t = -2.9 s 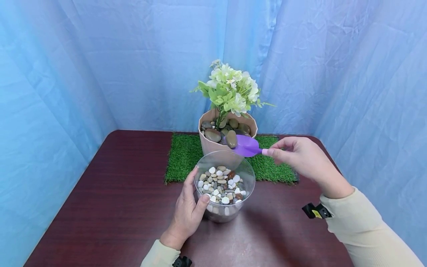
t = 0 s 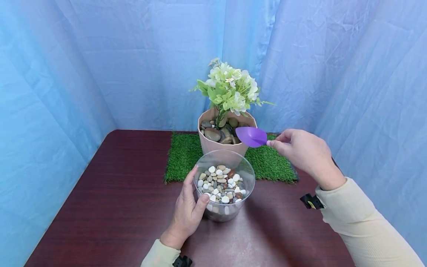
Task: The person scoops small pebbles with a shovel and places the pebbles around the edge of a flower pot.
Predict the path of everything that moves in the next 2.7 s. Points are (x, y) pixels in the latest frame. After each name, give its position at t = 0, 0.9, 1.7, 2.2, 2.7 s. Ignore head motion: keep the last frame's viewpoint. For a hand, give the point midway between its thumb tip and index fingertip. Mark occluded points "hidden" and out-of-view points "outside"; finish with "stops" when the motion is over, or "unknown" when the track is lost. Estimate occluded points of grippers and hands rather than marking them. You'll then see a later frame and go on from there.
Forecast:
small purple shovel: (254, 137) (255, 138) (274, 138) (266, 159) hidden
right hand: (272, 144) (273, 155) (284, 156) (276, 172) unknown

